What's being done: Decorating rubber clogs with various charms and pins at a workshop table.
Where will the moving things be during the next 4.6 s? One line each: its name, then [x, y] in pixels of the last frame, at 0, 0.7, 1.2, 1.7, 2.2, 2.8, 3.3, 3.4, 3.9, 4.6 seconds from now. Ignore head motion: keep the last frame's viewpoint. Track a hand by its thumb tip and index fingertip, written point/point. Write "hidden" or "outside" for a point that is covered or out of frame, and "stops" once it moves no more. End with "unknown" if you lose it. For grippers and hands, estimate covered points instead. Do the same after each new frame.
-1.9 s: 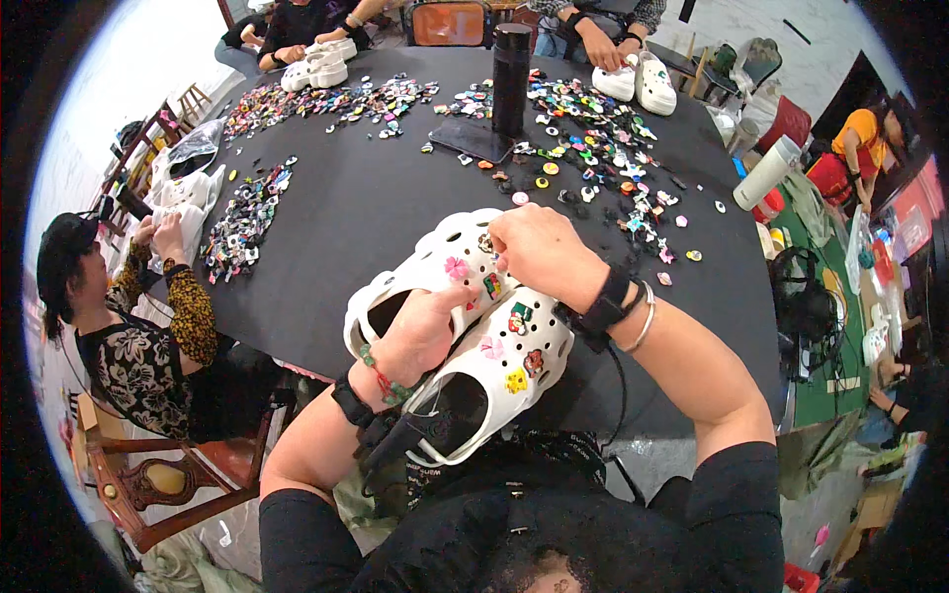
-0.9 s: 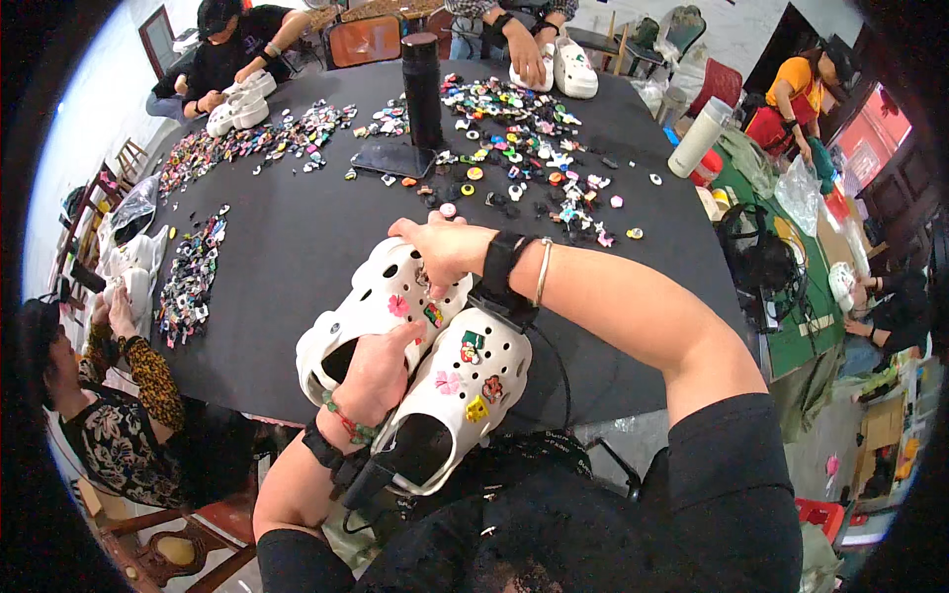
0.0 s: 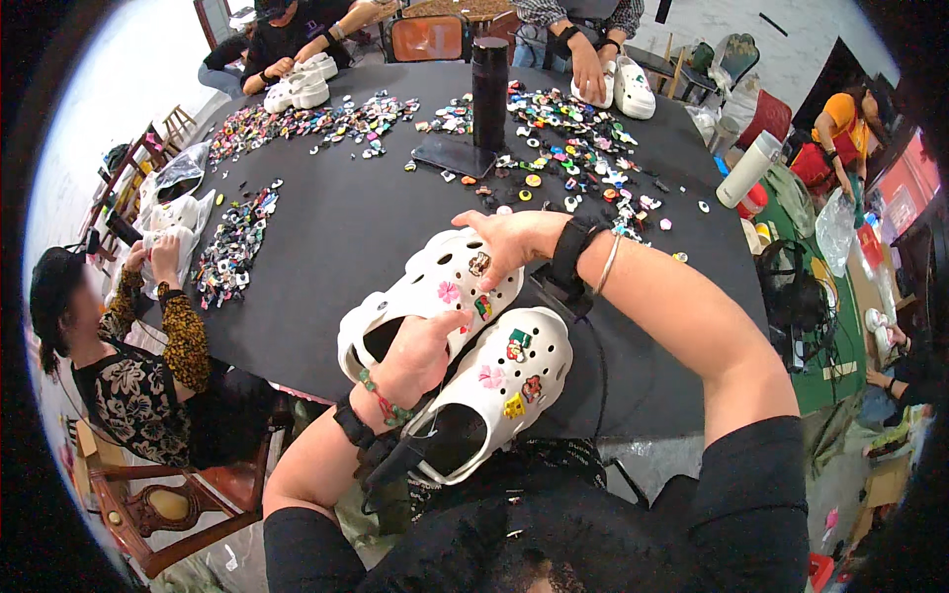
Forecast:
small blue and yellow charm: hidden hidden hidden hidden [474, 261] [482, 279] [476, 275] [475, 274] [469, 271] hidden
left hand: [470, 327]/[474, 291] [466, 308]/[468, 271] [468, 309]/[471, 271] [462, 293]/[467, 258] [457, 286]/[464, 258] [468, 300]/[469, 268] [456, 288]/[460, 258] [457, 288]/[461, 256] [443, 300]/[450, 264] [427, 290]/[443, 265]
right hand: [491, 292]/[457, 221] [483, 289]/[458, 220] [485, 291]/[458, 222] [475, 270]/[473, 209] [477, 256]/[479, 246] [484, 272]/[454, 209] [470, 263]/[472, 223] [468, 261]/[472, 221] [469, 256]/[472, 190] [449, 263]/[448, 227]

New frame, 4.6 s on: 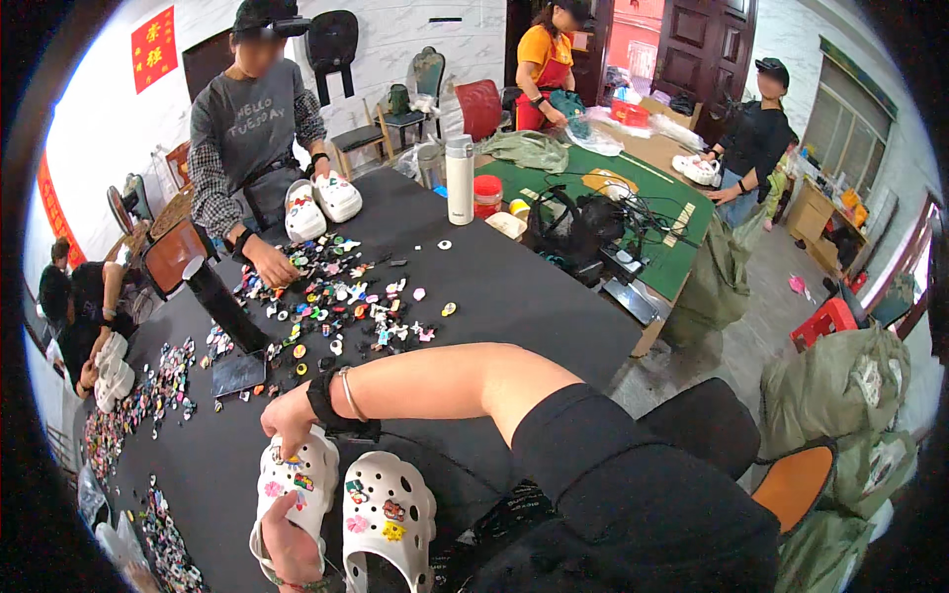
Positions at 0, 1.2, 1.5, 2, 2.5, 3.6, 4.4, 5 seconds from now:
white clog with pink bow and green charms: [294, 497] [295, 495] [296, 501] [297, 515] stops
small dark charm: hidden hidden hidden hidden hidden [321, 366] [384, 485] [392, 488]
left hand: [294, 498]/[290, 469] [295, 495]/[289, 473] [275, 487]/[288, 472] [280, 498]/[287, 477] [316, 540]/[296, 524] [321, 546]/[289, 524] [360, 547]/[377, 528] [391, 520]/[385, 493]
right hand: [294, 464]/[275, 434] [298, 464]/[278, 430] [351, 435]/[339, 418] [335, 483]/[271, 471] [314, 385]/[304, 373] [324, 361]/[316, 356] [392, 480]/[379, 477] [397, 482]/[386, 478]

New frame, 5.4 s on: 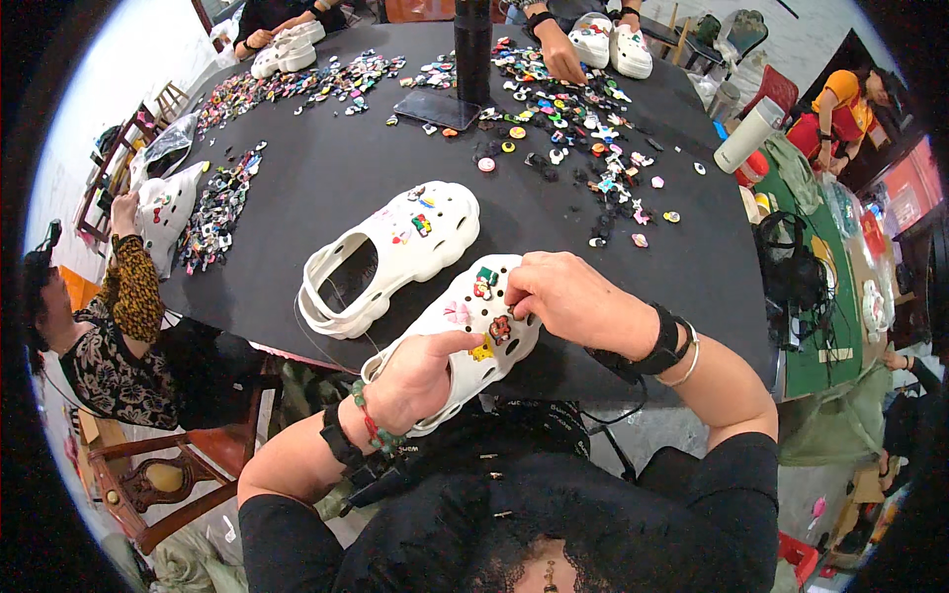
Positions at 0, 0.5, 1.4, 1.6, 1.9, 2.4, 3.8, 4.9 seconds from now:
white clog with pink bow and green charms: [391, 254] [391, 254] [391, 254] [391, 254] [391, 254] [391, 254] [391, 242] [678, 272]
white clog with yellow and bear charms: [458, 338] [458, 337] [458, 339] [457, 336] [457, 338] [448, 339] [459, 318] [648, 361]
left hand: [483, 338]/[498, 306] [486, 339]/[496, 308] [482, 339]/[495, 314] [480, 335]/[495, 307] [478, 340]/[494, 304] [464, 340]/[481, 319] [300, 343]/[305, 295] [373, 279]/[382, 262]
right hand: [519, 309]/[516, 300] [531, 301]/[503, 239] [515, 318]/[481, 232] [514, 321]/[492, 245] [504, 324]/[490, 257] [499, 319]/[473, 253] [416, 310]/[392, 284] [680, 326]/[682, 302]

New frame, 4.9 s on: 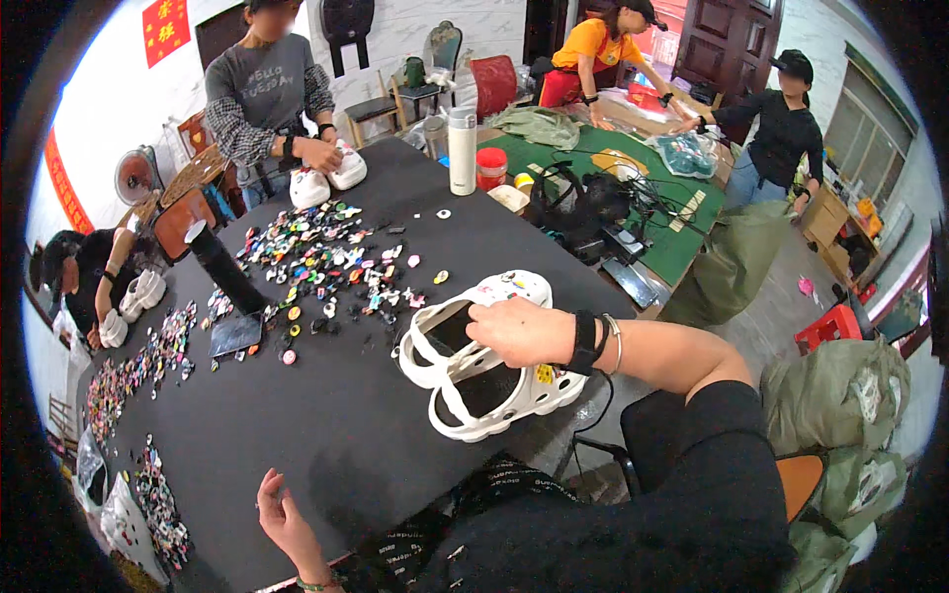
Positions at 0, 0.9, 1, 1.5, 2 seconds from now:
white clog with pink bow and green charms: [472, 314] [467, 320] [467, 318] [541, 330] [550, 333]
white clog with yellow and bear charms: [512, 391] [511, 383] [510, 383] [474, 354] [475, 352]
left hand: [284, 495]/[279, 478] [322, 492]/[315, 477] stops
right hand: [503, 351]/[488, 335] [516, 345]/[513, 346] [516, 340]/[513, 341] [521, 346]/[486, 320] [517, 332]/[503, 322]

